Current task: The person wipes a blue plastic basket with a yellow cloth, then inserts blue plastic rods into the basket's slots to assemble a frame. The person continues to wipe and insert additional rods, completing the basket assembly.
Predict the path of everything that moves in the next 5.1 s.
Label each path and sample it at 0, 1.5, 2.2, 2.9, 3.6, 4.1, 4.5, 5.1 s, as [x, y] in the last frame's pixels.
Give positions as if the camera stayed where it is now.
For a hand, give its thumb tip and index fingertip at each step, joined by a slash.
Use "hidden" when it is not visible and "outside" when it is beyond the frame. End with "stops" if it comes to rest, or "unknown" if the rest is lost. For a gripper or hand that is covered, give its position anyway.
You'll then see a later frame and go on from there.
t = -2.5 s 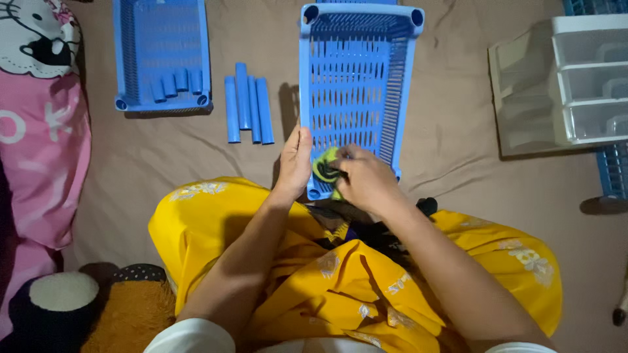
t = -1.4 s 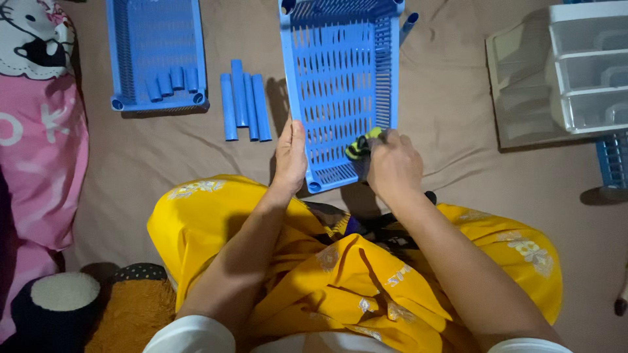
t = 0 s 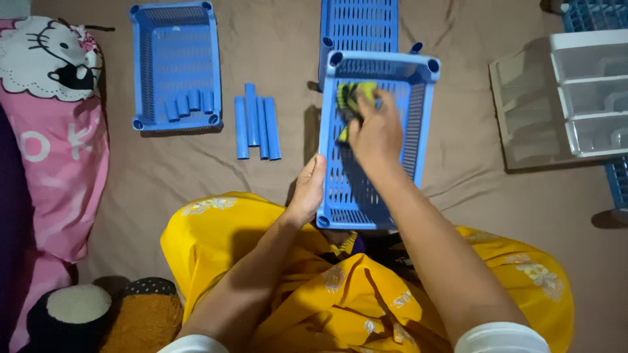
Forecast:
blue plastic basket: [375, 142] [353, 110] [365, 115] [360, 119] [381, 121] [390, 138] [383, 131] [381, 135]
yellow and black cloth: [353, 103] [330, 190] [344, 183] [377, 181] [357, 187] [358, 176] [376, 167] [395, 162]
left hand: [320, 157]/[336, 157] [304, 142]/[312, 123] [311, 144]/[312, 122] [309, 140]/[311, 121] [313, 154]/[321, 142] [314, 152]/[322, 141] [305, 150]/[318, 142] [305, 150]/[318, 141]
right hand: [354, 122]/[360, 92] [334, 186]/[330, 168] [350, 196]/[354, 181] [372, 186]/[384, 156] [358, 179]/[358, 170] [359, 191]/[360, 166] [372, 183]/[374, 158] [393, 178]/[398, 157]

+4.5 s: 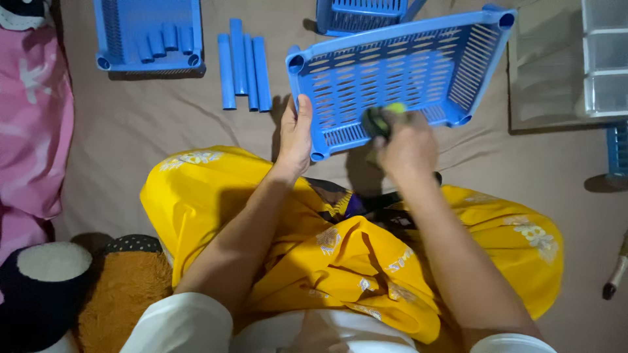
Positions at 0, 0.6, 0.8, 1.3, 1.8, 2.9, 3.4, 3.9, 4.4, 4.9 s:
blue plastic basket: [392, 80] [389, 85] [389, 87] [389, 95] [401, 100] [383, 89] [387, 97] [381, 92] [382, 90] [390, 82]
yellow and black cloth: [381, 122] [402, 117] [354, 132] [345, 142] [344, 99] [401, 106] [399, 77] [409, 119] [388, 124] [345, 133]
left hand: [302, 99]/[316, 91] [302, 98]/[316, 89] [302, 98]/[318, 90] [307, 100]/[323, 91] [312, 101]/[330, 97] [298, 96]/[316, 91] [306, 101]/[323, 97] [306, 97]/[314, 87] stops
right hand: [375, 140]/[380, 112] [398, 135]/[405, 111] [359, 150]/[358, 124] [353, 157]/[352, 133] [357, 124]/[357, 82] [406, 120]/[411, 104] [404, 99]/[410, 62] [414, 129]/[415, 109] [388, 139]/[391, 118] [350, 150]/[346, 122]

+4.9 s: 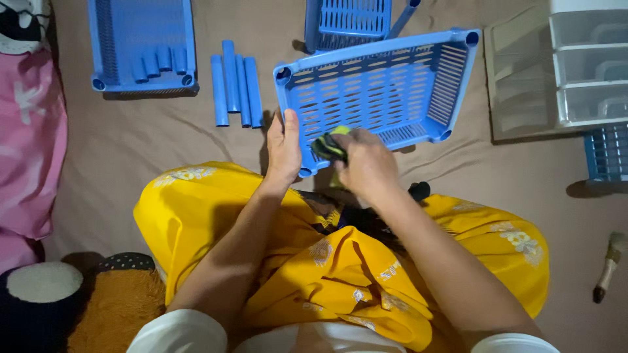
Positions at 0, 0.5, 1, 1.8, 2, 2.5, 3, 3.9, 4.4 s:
blue plastic basket: [373, 98] [364, 105] [373, 90] [329, 79] [324, 77] [336, 75] [344, 76] [325, 72] [369, 115]
yellow and black cloth: [332, 147] [393, 134] [413, 141] [332, 153] [331, 163] [361, 138] [356, 140] [378, 142] [425, 162]
left hand: [290, 113]/[302, 107] [283, 103]/[296, 98] [270, 113]/[301, 83] [304, 124]/[310, 107] [301, 123]/[308, 108] [308, 120]/[311, 117] [307, 120]/[306, 109] [294, 114]/[297, 111] [318, 127]/[335, 140]
right hand: [338, 163]/[333, 137] [392, 159]/[396, 128] [423, 143]/[426, 119] [334, 161]/[337, 140] [331, 168]/[332, 149] [364, 153]/[370, 129] [356, 166]/[359, 140] [385, 153]/[389, 129] [433, 133]/[424, 124]

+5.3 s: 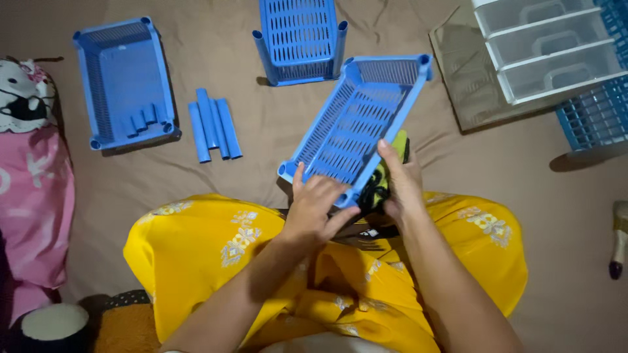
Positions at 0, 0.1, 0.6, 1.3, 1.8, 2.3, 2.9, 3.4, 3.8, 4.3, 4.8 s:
blue plastic basket: [361, 129] [360, 124] [335, 141] [336, 137] [330, 140] [331, 139] [332, 139] [320, 146] [369, 106] [327, 125] [320, 129]
yellow and black cloth: [385, 172] [380, 166] [370, 143] [312, 155] [372, 135] [342, 141] [385, 131] [365, 133] [409, 145] [329, 150] [279, 164]
left hand: [356, 210]/[348, 186] [336, 194]/[329, 176] [261, 141]/[272, 145] [260, 143]/[272, 150] [259, 143]/[270, 149] [257, 143]/[269, 148] [257, 143]/[267, 148] [331, 142]/[333, 126] [311, 121]/[316, 111] [255, 133]/[271, 131] [253, 137]/[264, 133]
right hand: [384, 144]/[380, 135] [387, 143]/[385, 135] [367, 153]/[374, 125] [313, 172]/[311, 141] [369, 140]/[377, 114] [349, 158]/[351, 128] [380, 135]/[395, 110] [367, 147]/[380, 120] [399, 152]/[424, 127] [338, 164]/[333, 135] [286, 179]/[282, 150]

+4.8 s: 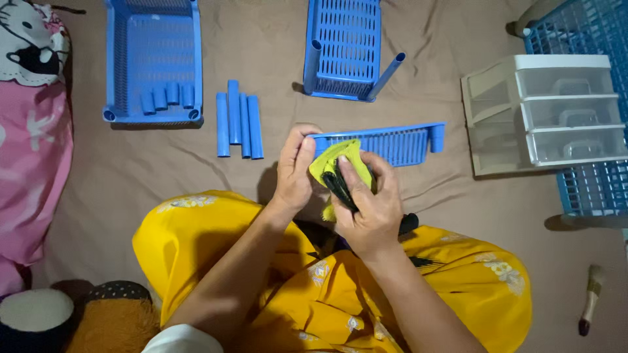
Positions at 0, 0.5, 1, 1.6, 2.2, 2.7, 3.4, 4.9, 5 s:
blue plastic basket: [378, 145] [374, 144] [376, 143] [365, 140] [384, 142] [376, 160] [369, 158] [352, 161] [349, 159]
yellow and black cloth: [339, 172] [344, 165] [346, 166] [411, 160] [329, 190] [391, 170] [387, 163] [313, 193] [317, 195]
left hand: [310, 140]/[320, 138] [315, 142]/[320, 143] [314, 142]/[321, 143] [310, 144]/[316, 144] [309, 153]/[320, 155] [303, 151]/[309, 152] [301, 149]/[305, 157] [287, 133]/[294, 140] [284, 133]/[292, 141]
right hand: [341, 187]/[349, 159] [346, 181]/[355, 151] [354, 178]/[363, 148] [408, 168]/[425, 142] [335, 203]/[335, 178] [388, 182]/[402, 156] [386, 176]/[397, 151] [322, 214]/[318, 186] [330, 217]/[325, 190]

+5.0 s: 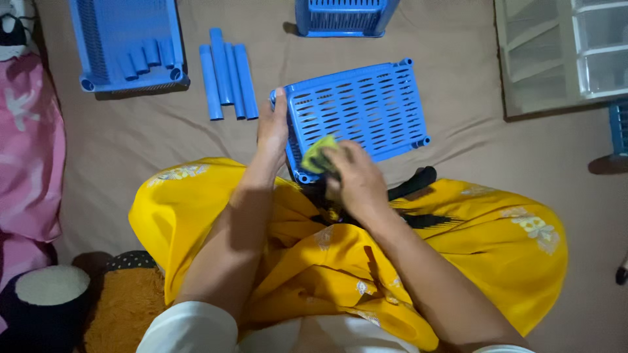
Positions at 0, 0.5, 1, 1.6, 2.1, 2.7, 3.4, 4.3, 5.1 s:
blue plastic basket: [353, 116] [352, 117] [349, 117] [354, 118] [367, 87] [425, 91] [432, 77] [429, 93] [423, 47]
yellow and black cloth: [320, 158] [378, 134] [382, 107] [434, 94] [464, 95] [476, 119] stops
blue basket with attached rods: [343, 14] [343, 14] [343, 14] [343, 14] [343, 14] [343, 14] outside [316, 11] [304, 23]
left hand: [279, 91]/[291, 101] [306, 104]/[279, 91] [307, 107]/[280, 90] [306, 108]/[280, 89] [327, 115]/[298, 85] [377, 166]/[378, 130] outside [338, 110]/[352, 85] [284, 91]/[281, 89]
right hand: [334, 181]/[328, 152] [381, 150]/[390, 125] [386, 124]/[394, 99] [436, 91]/[450, 76] [459, 82]/[470, 81] [453, 111]/[451, 99] [447, 118]/[451, 99] [447, 96]/[459, 103] [419, 93]/[435, 91]

